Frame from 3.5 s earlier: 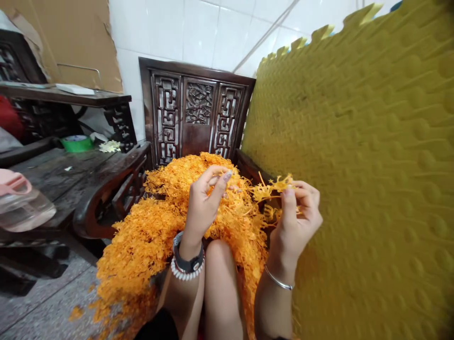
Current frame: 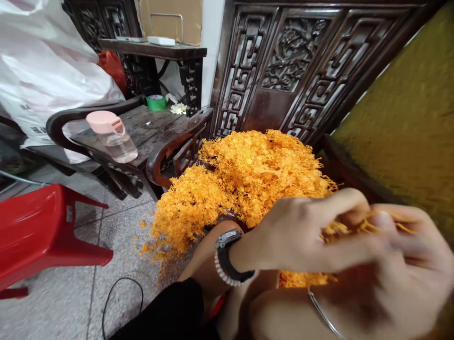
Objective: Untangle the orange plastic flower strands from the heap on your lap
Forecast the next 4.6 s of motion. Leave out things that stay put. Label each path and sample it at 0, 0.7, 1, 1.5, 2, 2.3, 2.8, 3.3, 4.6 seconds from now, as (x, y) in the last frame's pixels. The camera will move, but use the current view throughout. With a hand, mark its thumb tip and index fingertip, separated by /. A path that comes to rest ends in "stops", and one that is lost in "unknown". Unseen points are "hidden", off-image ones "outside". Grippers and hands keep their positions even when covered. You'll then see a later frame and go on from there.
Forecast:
orange plastic flower strand: (344, 231) (333, 223) (362, 250) (350, 223) (362, 226) (358, 226) (335, 246) (346, 230) (360, 282)
left hand: (402, 249)/(361, 233) (343, 182)/(329, 209) (284, 156)/(278, 184) (334, 177)/(325, 191) (367, 215)/(339, 207) (377, 233)/(345, 229) (360, 213)/(317, 230) (343, 186)/(326, 217) (347, 195)/(331, 219)

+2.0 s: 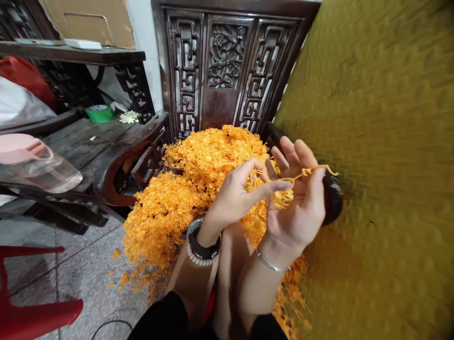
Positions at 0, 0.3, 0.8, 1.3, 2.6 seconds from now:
orange plastic flower strand: (284, 191) (283, 192) (271, 213) (276, 197) (289, 235)
left hand: (285, 181)/(270, 180) (294, 193)/(277, 196) (280, 181)/(259, 203) (265, 162)/(263, 191) (267, 169)/(263, 192)
right hand: (325, 167)/(296, 147) (331, 169)/(299, 151) (277, 175)/(271, 196) (311, 166)/(293, 190) (340, 173)/(321, 205)

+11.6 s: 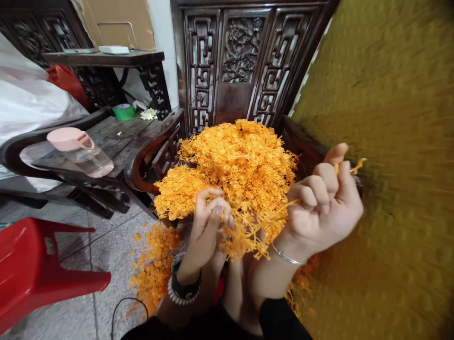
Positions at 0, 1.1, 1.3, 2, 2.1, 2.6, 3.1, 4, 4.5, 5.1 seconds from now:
orange plastic flower strand: (259, 222) (264, 185) (269, 188) (267, 202) (264, 201) (265, 198) (272, 202) (273, 194) (287, 176) (268, 188)
left hand: (217, 205)/(218, 197) (277, 155)/(265, 171) (292, 154)/(279, 165) (287, 178)/(275, 191) (279, 169)/(268, 189) (249, 147)/(247, 177) (210, 159)/(229, 178) (178, 145)/(198, 178) (262, 169)/(259, 201) (260, 159)/(259, 181)
right hand: (348, 160)/(333, 149) (290, 160)/(278, 156) (289, 155)/(282, 172) (286, 154)/(284, 181) (295, 152)/(289, 182) (314, 146)/(294, 182) unknown

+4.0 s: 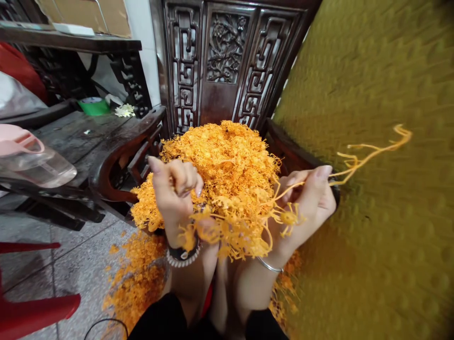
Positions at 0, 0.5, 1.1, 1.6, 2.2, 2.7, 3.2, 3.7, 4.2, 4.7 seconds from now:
orange plastic flower strand: (262, 215) (277, 190) (255, 201) (264, 206) (285, 223) (271, 206) (260, 218) (276, 223) (285, 224) (278, 223)
small clump of orange plastic florets: hidden hidden hidden hidden hidden hidden hidden hidden (167, 203) (212, 165)
left hand: (144, 155)/(176, 192) (250, 183)/(246, 217) (247, 168)/(246, 191) (225, 154)/(227, 178) (199, 154)/(209, 170) (215, 163)/(224, 189) (208, 160)/(228, 177) (234, 187)/(208, 219) (162, 172)/(169, 203) (215, 155)/(215, 156)
right hand: (326, 166)/(291, 188) (352, 191)/(305, 199) (272, 162)/(274, 192) (313, 168)/(304, 207) (378, 189)/(340, 216) (292, 181)/(278, 199) (295, 175)/(284, 200) (377, 165)/(333, 207) (355, 176)/(340, 212) (326, 173)/(318, 207)

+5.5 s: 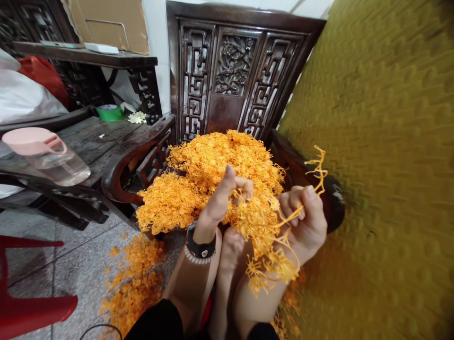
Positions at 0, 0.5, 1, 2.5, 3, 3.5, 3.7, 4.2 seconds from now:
orange plastic flower strand: (273, 231) (268, 218) (285, 241) hidden hidden hidden (244, 215) (238, 200)
small clump of orange plastic florets: hidden hidden (165, 182) (114, 186) (148, 181) (152, 183) hidden hidden
left hand: (228, 164)/(241, 203) (259, 180)/(251, 205) (142, 159)/(156, 192) (108, 172)/(143, 182) (153, 172)/(155, 180) (158, 179)/(160, 177) (168, 166)/(178, 166) (224, 208)/(247, 180)
right hand: (306, 187)/(301, 217) (330, 182)/(309, 215) (403, 216)/(360, 245) unknown

